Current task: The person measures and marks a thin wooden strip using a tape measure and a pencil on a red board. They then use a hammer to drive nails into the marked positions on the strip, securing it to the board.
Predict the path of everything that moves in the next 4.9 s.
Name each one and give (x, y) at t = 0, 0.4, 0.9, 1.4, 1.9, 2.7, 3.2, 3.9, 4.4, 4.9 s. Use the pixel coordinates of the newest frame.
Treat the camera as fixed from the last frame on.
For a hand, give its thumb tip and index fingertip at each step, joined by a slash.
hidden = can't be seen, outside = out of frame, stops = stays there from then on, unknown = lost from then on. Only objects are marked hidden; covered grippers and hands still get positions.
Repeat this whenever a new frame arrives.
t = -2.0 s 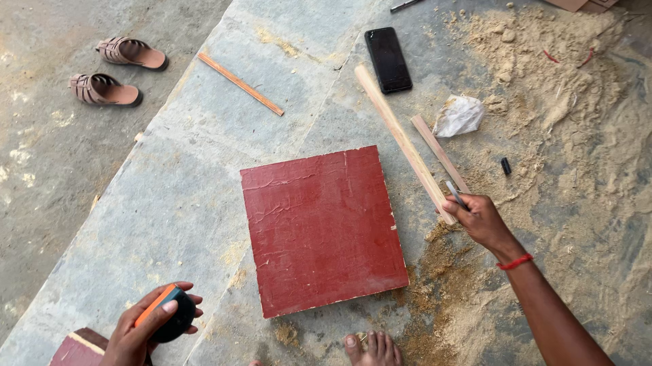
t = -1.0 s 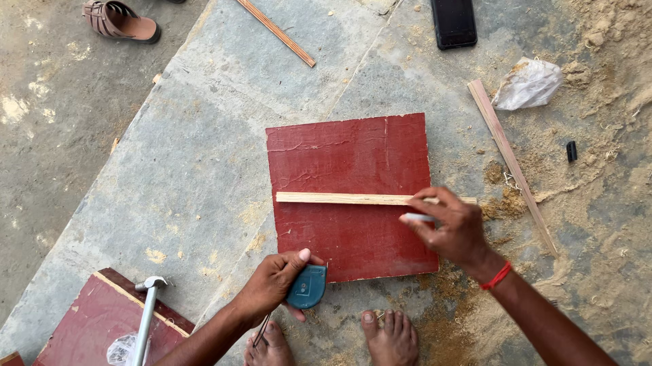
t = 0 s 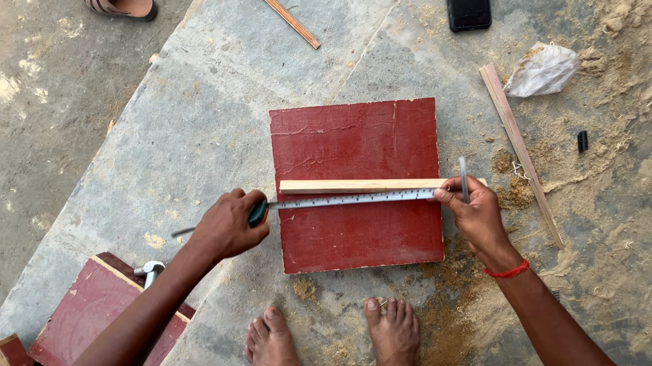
teal and orange tape measure: (257, 211) (270, 191) (271, 197) (275, 199) (275, 196) (279, 198) (277, 202) (289, 201) (280, 199) (273, 199)
left hand: (260, 226)/(257, 208) (277, 199)/(269, 192) (273, 196)/(275, 198) (276, 199)/(271, 202) (274, 195)/(271, 200) (279, 196)/(274, 202) (275, 200)/(269, 206) (286, 199)/(274, 196) (279, 197)/(269, 200) (270, 198)/(271, 199)
right hand: (438, 194)/(441, 190) (445, 182)/(447, 176) (439, 176)/(442, 173) (437, 181)/(440, 182) (437, 181)/(439, 178) (429, 185)/(430, 185) (429, 187)/(430, 186) (434, 188)/(435, 186) (436, 189)/(437, 183) (435, 189)/(436, 181)

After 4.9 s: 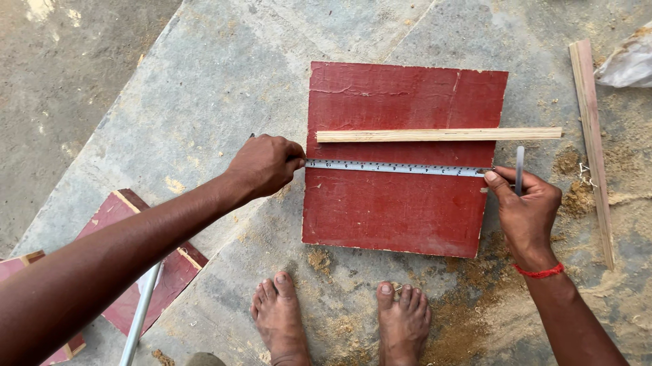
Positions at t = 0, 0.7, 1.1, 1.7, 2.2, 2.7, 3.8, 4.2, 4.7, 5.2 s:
blue-grey pen: (520, 170) (529, 166) (528, 172) (445, 199) (445, 189) (438, 188) (436, 185) stops
left hand: (303, 161)/(302, 162) (297, 163)/(302, 162) (298, 161)/(305, 161) (297, 161)/(304, 161) (298, 160)/(304, 158) (292, 157)/(300, 156) (293, 159)/(300, 157) (293, 157)/(301, 157) (293, 158)/(301, 156) (276, 264)/(276, 270)
right hand: (490, 177)/(493, 168) (500, 168)/(501, 164) (504, 173)/(501, 178) (419, 188)/(414, 181) (418, 180)/(411, 177) (415, 179)/(407, 175) (412, 177)/(405, 172) (412, 178)/(405, 174) (412, 177)/(405, 172) (413, 172)/(405, 168)

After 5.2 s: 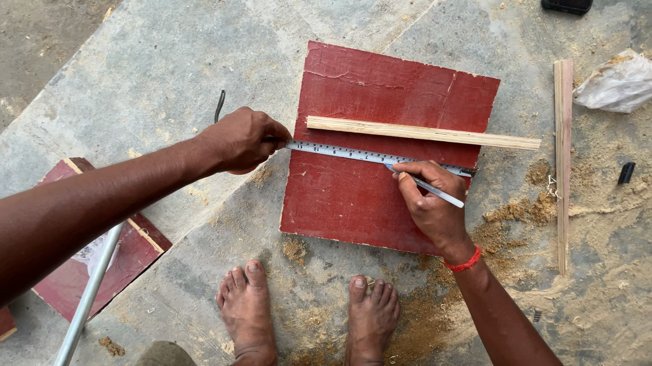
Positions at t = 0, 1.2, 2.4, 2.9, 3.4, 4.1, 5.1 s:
teal and orange tape measure: (287, 144) (240, 270) (279, 157) (286, 148) (291, 146) (258, 171) (247, 118)
blue-grey pen: (426, 186) (527, 166) (532, 173) (514, 153) (520, 155) (500, 162) (537, 214)
pale wooden strip with black marks: (423, 133) (505, 136) (574, 230) stops
left hand: (255, 260)/(253, 265) (282, 248)/(284, 257) (282, 156)/(289, 157) (286, 150)/(286, 149) (285, 145)/(291, 145) (280, 145)/(290, 144) (280, 85)/(284, 88)
right hand: (404, 174)/(397, 169) (494, 143)/(506, 132) (515, 151)/(514, 140) (487, 134)/(491, 127) (488, 135)/(492, 126) (492, 137)/(467, 131) (535, 180)/(546, 173)

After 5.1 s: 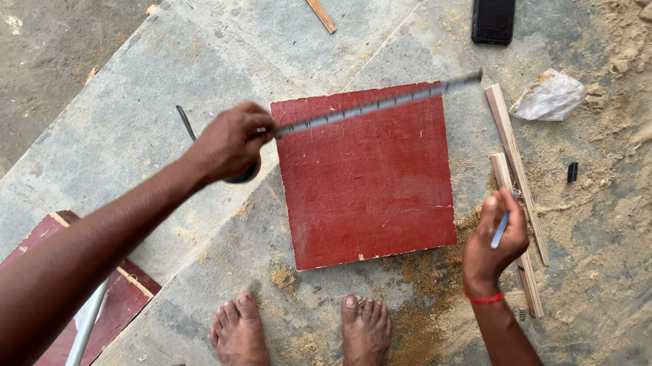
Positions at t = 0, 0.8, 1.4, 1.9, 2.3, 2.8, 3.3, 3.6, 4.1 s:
square red board: (366, 176) (366, 176) (366, 176) (366, 176) (380, 188) (353, 172) stops
teal and orange tape measure: (242, 168) (234, 232) (278, 175) (265, 311) (289, 286) (256, 230) (241, 221) stops
blue-grey pen: (502, 226) (502, 180) (481, 209) (509, 117) (463, 135) (465, 210) (473, 183) (462, 151) (467, 161)
left hand: (271, 138)/(274, 139) (266, 200)/(272, 204) (274, 176)/(282, 172) (294, 272)/(299, 282) (286, 244)/(297, 248) (272, 193)/(276, 194) (256, 189)/(267, 187) (261, 195)/(269, 191) (263, 192)/(270, 189)
right hand: (494, 197)/(502, 191) (488, 158)/(475, 150) (453, 194)/(461, 179) (483, 104)/(486, 97) (433, 138)/(446, 120) (433, 201)/(446, 196) (446, 166)/(453, 160) (439, 138)/(439, 134) (441, 147)/(441, 147)

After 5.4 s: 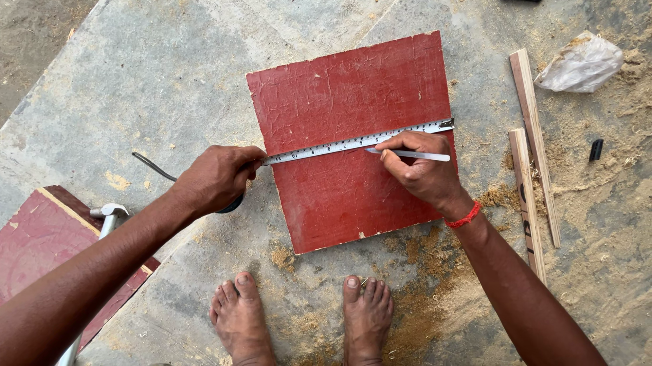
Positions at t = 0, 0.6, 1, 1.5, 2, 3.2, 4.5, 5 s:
square red board: (359, 143) (359, 143) (358, 142) (381, 145) stops
teal and orange tape measure: (231, 199) (226, 167) (214, 150) (215, 223) (231, 247) hidden (265, 236) (261, 231)
blue-grey pen: (410, 154) (438, 186) (423, 216) (431, 183) (426, 188) (549, 229) (462, 189) (454, 194)
pale wooden strip with black marks: (529, 206) (529, 206) (529, 206) (529, 206) (529, 206) (550, 199) (436, 170) (438, 167)
left hand: (256, 165)/(265, 161) (246, 126)/(254, 129) (237, 107)/(241, 119) (229, 177)/(245, 187) (252, 204)/(260, 219) (262, 255)/(261, 242) (281, 229)/(273, 216) (267, 250)/(265, 209)
right hand: (386, 154)/(380, 150) (413, 172)/(401, 165) (415, 206)/(406, 194) (409, 169)/(397, 164) (402, 173)/(396, 170) (549, 214)/(563, 203) (444, 187)/(451, 162) (443, 185)/(445, 166)

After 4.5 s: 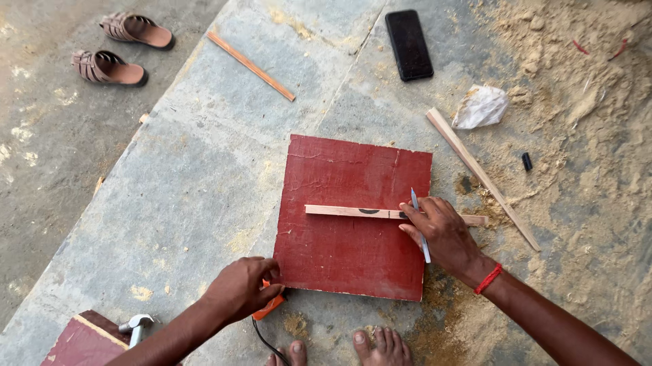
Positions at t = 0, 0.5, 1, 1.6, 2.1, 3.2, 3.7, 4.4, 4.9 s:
teal and orange tape measure: (268, 301) (265, 298) (302, 334) (312, 322) hidden (279, 282) stops
blue-grey pen: (420, 226) (418, 232) (337, 321) (375, 318) (455, 257) hidden hidden hidden hidden
pale wooden strip with black marks: (395, 215) (397, 212) (374, 202) stops
claw hammer with silver handle: (134, 340) (134, 340) (134, 340) (134, 340) hidden (124, 362) hidden hidden hidden
small plastic bag of nails: outside outside outside outside outside outside outside (127, 340) (129, 330)
left hand: (280, 288)/(273, 279) (271, 313)/(266, 277) (310, 333)/(315, 325) (325, 338)/(311, 319) (274, 290)/(260, 278) (158, 350)/(153, 360) (271, 270)/(271, 256) (126, 353)/(120, 352) (150, 329)/(144, 328)
right hand: (407, 227)/(405, 206) (408, 227)/(403, 211) (315, 343)/(311, 302) (340, 328)/(355, 322) (423, 246)/(420, 250) (321, 269)/(306, 279) (329, 266)/(310, 277) (324, 268)/(310, 275) (316, 282)/(303, 290)

